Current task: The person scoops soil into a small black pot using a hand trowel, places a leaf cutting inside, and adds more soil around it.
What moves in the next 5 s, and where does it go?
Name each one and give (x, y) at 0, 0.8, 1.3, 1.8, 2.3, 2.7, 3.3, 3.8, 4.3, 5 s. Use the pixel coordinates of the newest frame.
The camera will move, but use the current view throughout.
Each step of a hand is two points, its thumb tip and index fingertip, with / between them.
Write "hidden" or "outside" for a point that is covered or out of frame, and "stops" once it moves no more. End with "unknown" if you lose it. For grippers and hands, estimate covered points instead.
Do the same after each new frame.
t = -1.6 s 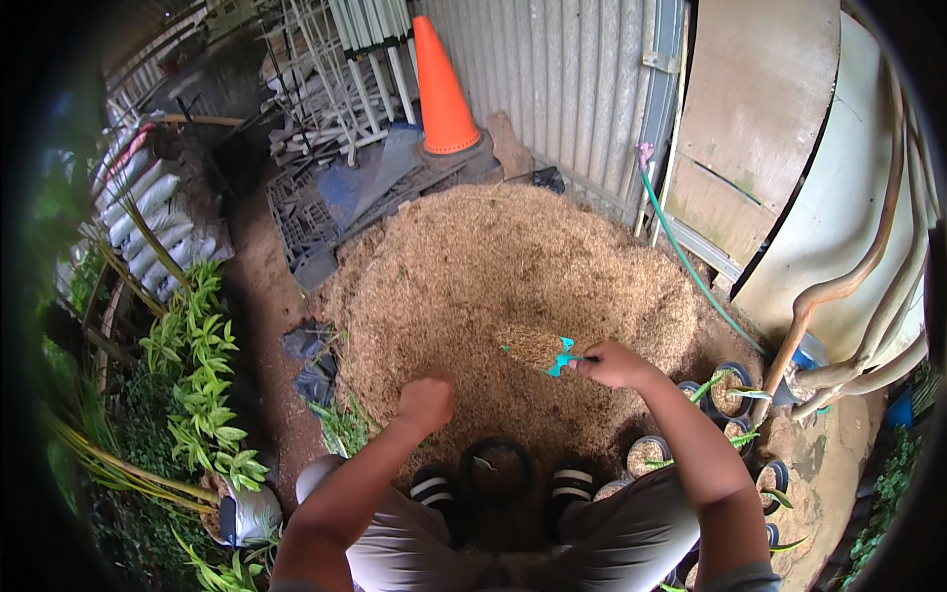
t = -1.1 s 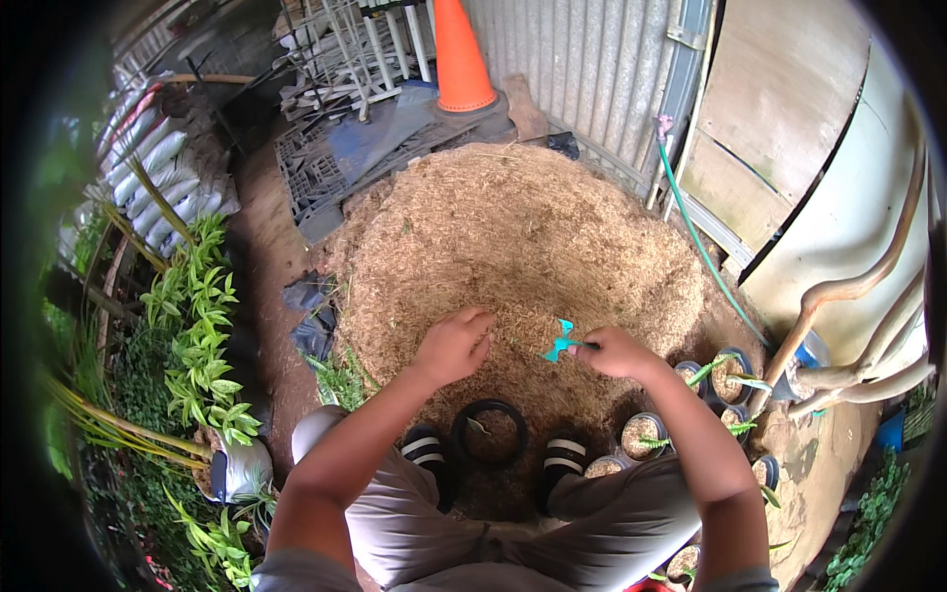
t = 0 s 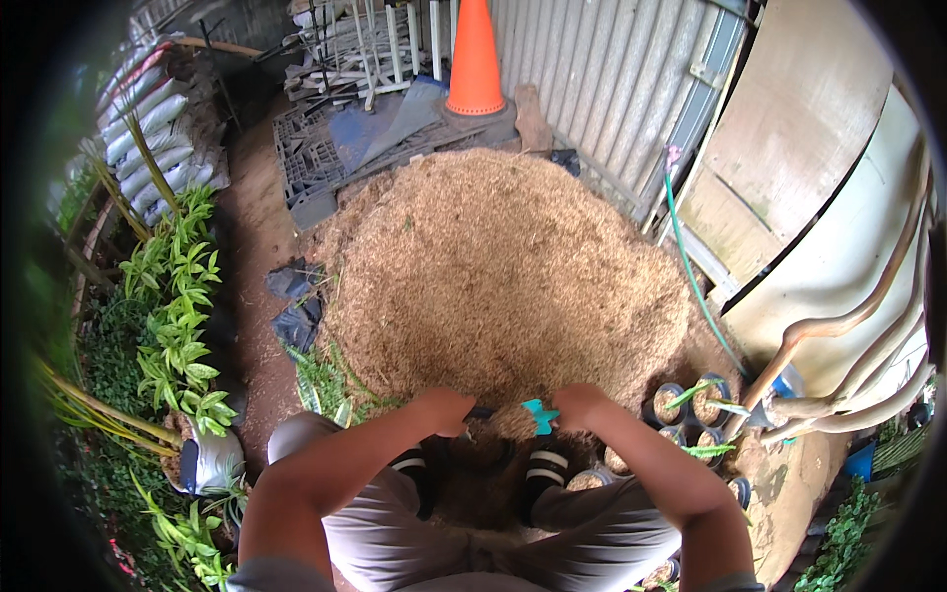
teal hand trowel: (533, 419) (562, 337) (540, 345) (548, 304) (591, 291) (555, 317) (527, 334) (535, 333) stops
left hand: (461, 429)/(462, 411) (443, 372)/(436, 342) (453, 374)/(446, 342) (454, 351)/(452, 328) (458, 338)/(460, 324) (476, 333)/(476, 318) (507, 318)/(505, 300) (516, 328)/(513, 302) (508, 317)/(502, 296) (496, 305)/(497, 293)
right hand: (559, 425)/(563, 413) (567, 351)/(581, 347) (535, 357)/(545, 363) (549, 320)/(549, 340) (593, 301)/(598, 326) (566, 330)/(569, 348) (543, 354)/(552, 362) (548, 354)/(553, 359) (546, 359)/(553, 363) (552, 362)/(558, 368)

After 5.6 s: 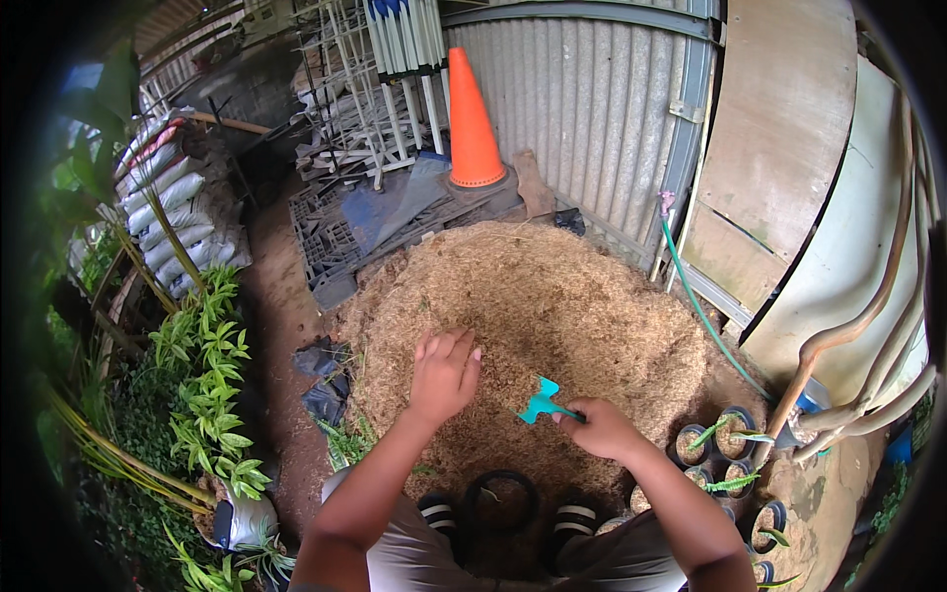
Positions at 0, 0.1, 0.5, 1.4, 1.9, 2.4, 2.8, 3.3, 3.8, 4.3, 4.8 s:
teal hand trowel: (539, 401) (537, 401) (524, 401) (545, 468) (571, 403) (493, 417) (522, 397) (536, 353) (535, 385) stops
left hand: (482, 361)/(480, 344) (489, 371)/(489, 354) (502, 373)/(497, 344) (469, 445)/(481, 429) (391, 367)/(378, 317) (369, 350)/(347, 306) (391, 346)/(375, 313) (483, 364)/(475, 363) (466, 359)/(460, 360) (525, 396)/(523, 387) (522, 399)/(515, 394)
right hand: (557, 420)/(566, 424) (555, 419)/(565, 423) (545, 417)/(555, 420) (574, 459)/(572, 455) (589, 414)/(598, 414) (500, 426)/(509, 429) (535, 414)/(544, 427) (552, 371)/(559, 384) (553, 406)/(559, 413) stops

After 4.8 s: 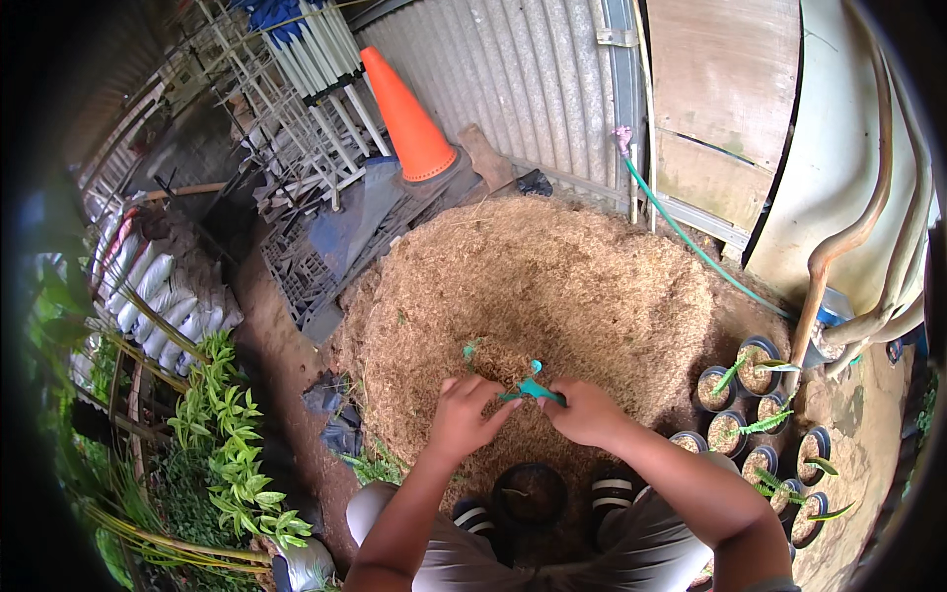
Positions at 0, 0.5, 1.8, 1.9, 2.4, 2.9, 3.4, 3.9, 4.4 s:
teal hand trowel: (521, 380) (510, 387) (494, 393) (494, 393) (499, 394) (502, 387) (572, 426) (566, 455) (630, 363)
left hand: (509, 399)/(500, 396) (452, 368)/(447, 350) (438, 361)/(437, 375) (432, 358)/(434, 373) (410, 352)/(410, 354) (392, 344)/(382, 343) (490, 454)/(486, 447) (523, 507)/(522, 495) (517, 456)/(509, 437)
right hand: (542, 401)/(552, 401) (536, 405)/(545, 405) (530, 411)/(538, 417) (530, 412)/(539, 417) (533, 412)/(543, 417) (537, 405)/(549, 411) (597, 422)/(612, 421) (596, 451)/(597, 446) (648, 373)/(659, 367)

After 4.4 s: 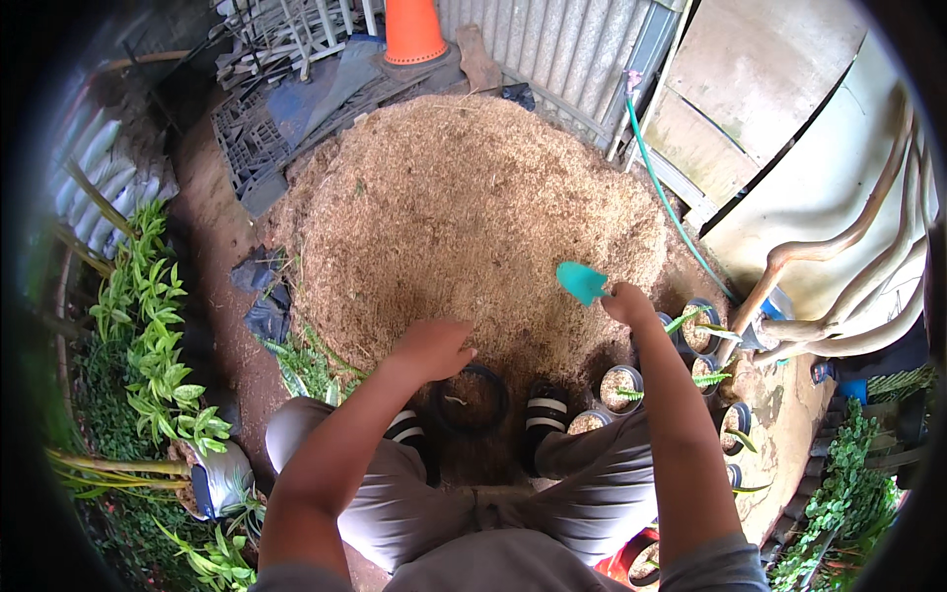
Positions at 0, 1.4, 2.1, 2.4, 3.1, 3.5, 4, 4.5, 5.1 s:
teal hand trowel: (587, 286) (564, 212) (490, 280) (474, 295) (482, 273) (489, 275) (476, 298) (470, 250) (503, 292)
left hand: (470, 355)/(461, 333) (443, 333)/(433, 305) (465, 306)/(472, 288) (458, 308)/(461, 299) (426, 270)/(427, 273) (405, 263)/(402, 248) (449, 281)/(450, 265) (415, 296)/(413, 297) (455, 422)/(443, 398)
right hand: (605, 300)/(614, 298) (567, 230)/(570, 240) (510, 307)/(512, 317) (493, 322)/(499, 323) (503, 302)/(509, 307) (510, 304)/(517, 306) (494, 323)/(503, 330) (487, 272)/(486, 284) (526, 302)/(530, 312)

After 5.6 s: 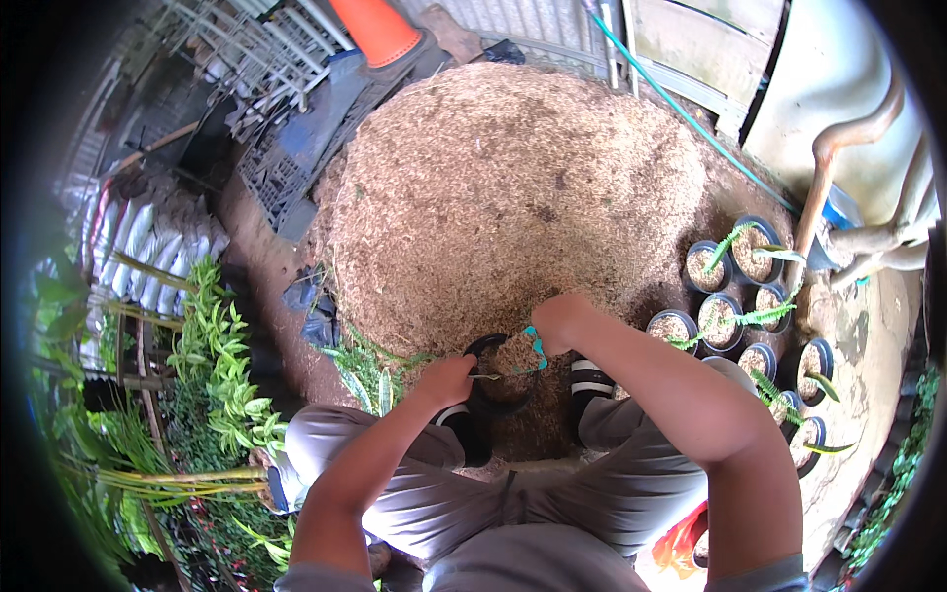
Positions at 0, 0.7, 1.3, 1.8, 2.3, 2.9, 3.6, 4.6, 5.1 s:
teal hand trowel: (531, 349) (533, 297) (478, 277) stops
small black pot with leaf cutting: (500, 373) (509, 366) (445, 272) (434, 203) (417, 196) (457, 221) (472, 235) (478, 234) (485, 240)
left hand: (470, 380)/(471, 367) (491, 394)/(474, 389) (402, 288)/(410, 292) (361, 218)/(391, 218) (392, 233)/(406, 225) (444, 251)/(442, 247) (436, 266)/(437, 255) (437, 263)/(443, 249) (441, 266)/(451, 251)
right hand: (560, 345)/(558, 340) (583, 292)/(582, 284) (520, 191)/(522, 174) (503, 164)/(496, 164) (483, 147)/(478, 123) (488, 243)/(471, 236) (457, 230)/(461, 204) (546, 219)/(508, 202) (525, 238)/(502, 234)

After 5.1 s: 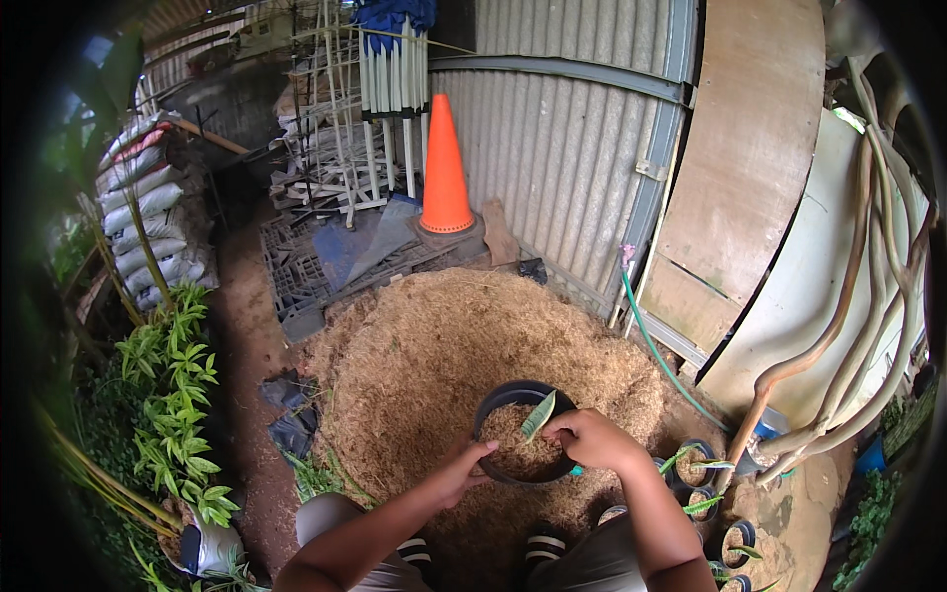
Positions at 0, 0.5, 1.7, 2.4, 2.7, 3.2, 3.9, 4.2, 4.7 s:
small black pot with leaf cutting: (527, 432) (525, 426) (536, 442) (526, 428) (525, 428) (520, 423) (508, 430) (508, 428) (533, 441)
left hand: (494, 442)/(484, 430) (496, 444)/(478, 427) (499, 452)/(492, 434) (494, 442)/(478, 427) (496, 443)/(475, 428) (489, 441)/(472, 423) (480, 455)/(467, 430) (473, 451)/(466, 428) (499, 456)/(491, 437)
right hand: (563, 438)/(545, 432) (529, 455)/(518, 432) (556, 439)/(528, 424) (551, 455)/(533, 446) (545, 466)/(529, 459) (551, 460)/(535, 451) (529, 467)/(552, 424) (555, 446)/(554, 426) (563, 436)/(553, 423)

